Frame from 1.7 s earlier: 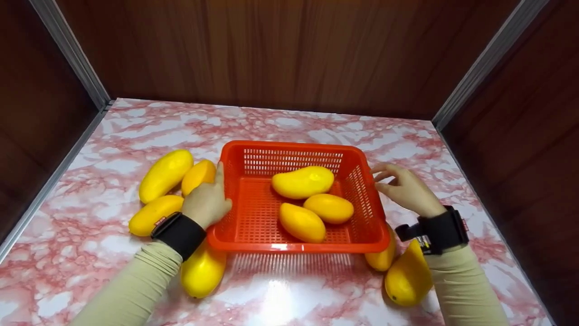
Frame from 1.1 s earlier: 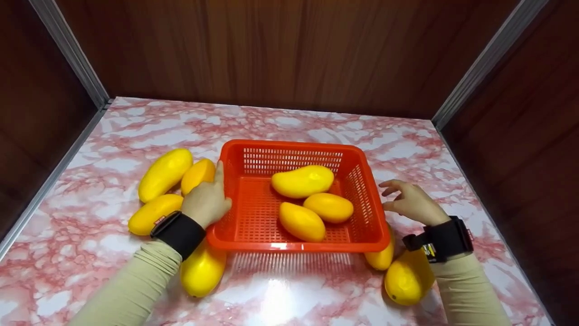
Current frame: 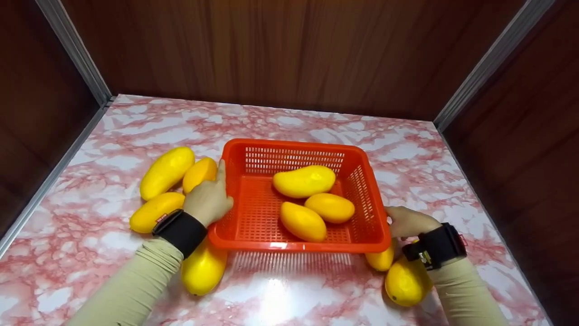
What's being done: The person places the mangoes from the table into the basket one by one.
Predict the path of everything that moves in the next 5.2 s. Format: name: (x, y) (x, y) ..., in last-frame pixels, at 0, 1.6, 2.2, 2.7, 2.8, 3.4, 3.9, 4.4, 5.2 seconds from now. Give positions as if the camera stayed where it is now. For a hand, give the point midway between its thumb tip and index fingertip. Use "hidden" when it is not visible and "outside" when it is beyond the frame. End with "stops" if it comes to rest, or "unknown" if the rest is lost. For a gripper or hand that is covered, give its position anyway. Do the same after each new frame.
small orange-yellow mango: (381, 254) (380, 254) (388, 239) (390, 205) (390, 205) (392, 197) (397, 188) (394, 181) (365, 193)
right hand: (377, 226) (372, 230) (378, 211) (386, 197) (386, 195) (393, 187) (399, 177) (395, 171) (362, 186)

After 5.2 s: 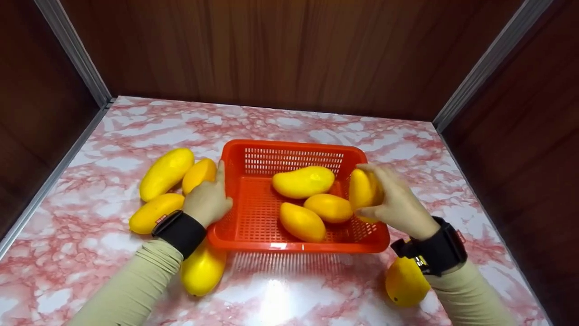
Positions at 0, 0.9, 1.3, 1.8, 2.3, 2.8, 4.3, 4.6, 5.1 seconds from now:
small orange-yellow mango: (364, 193) (341, 216) (332, 221) (327, 228) (326, 230) (332, 229) stops
right hand: (361, 186) (341, 214) (335, 216) (334, 219) (332, 222) (354, 205) (403, 255) (407, 262) (410, 263)

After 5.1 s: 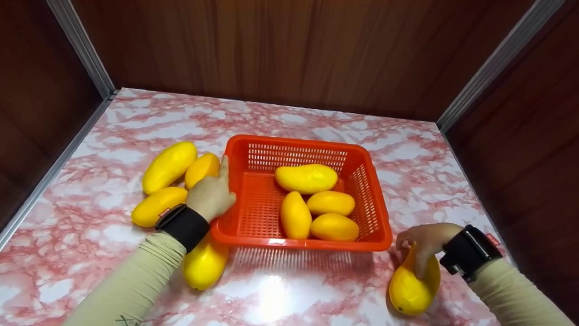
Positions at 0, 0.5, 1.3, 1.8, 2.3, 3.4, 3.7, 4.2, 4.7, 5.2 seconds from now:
large yellow mango: (414, 282) (411, 278) (411, 283) (405, 277) (396, 246) (396, 244) (393, 243) (394, 243) (402, 223) (410, 206)
right hand: (411, 263) (405, 261) (408, 271) (401, 266) (396, 236) (394, 237) (392, 240) (394, 240) (404, 223) (412, 200)

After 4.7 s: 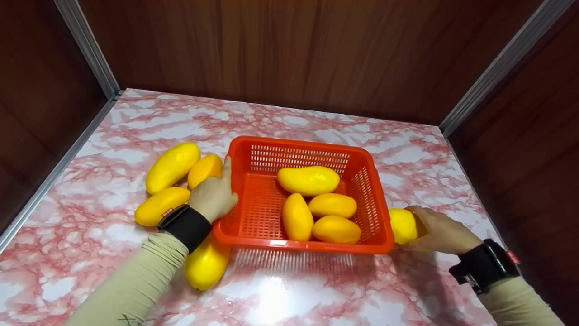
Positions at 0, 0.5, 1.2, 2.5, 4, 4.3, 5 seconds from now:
large yellow mango: (404, 226) (412, 209) (410, 190) (354, 154) (343, 179) (345, 180) (352, 185)
right hand: (406, 226) (415, 203) (417, 180) (359, 142) (344, 163) (346, 160) (351, 157)

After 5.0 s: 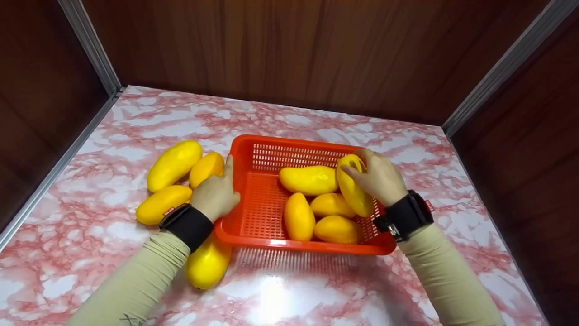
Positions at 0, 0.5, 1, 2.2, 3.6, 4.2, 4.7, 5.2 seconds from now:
left hand: (237, 169) (236, 169) (237, 169) (236, 169) (215, 211) (218, 232) (238, 232) (231, 231)
right hand: (354, 157) (377, 152) (381, 168) (376, 174) stops

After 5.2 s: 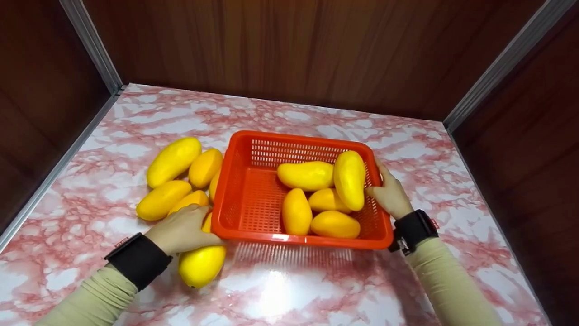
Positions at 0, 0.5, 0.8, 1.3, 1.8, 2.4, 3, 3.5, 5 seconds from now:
large yellow mango: (203, 254) (187, 244) (178, 223) (224, 187) (257, 187) (257, 199) (258, 202) stops
left hand: (229, 226) (216, 220) (207, 199) (242, 163) (277, 165) (276, 182) (275, 187) (275, 190) (239, 177)

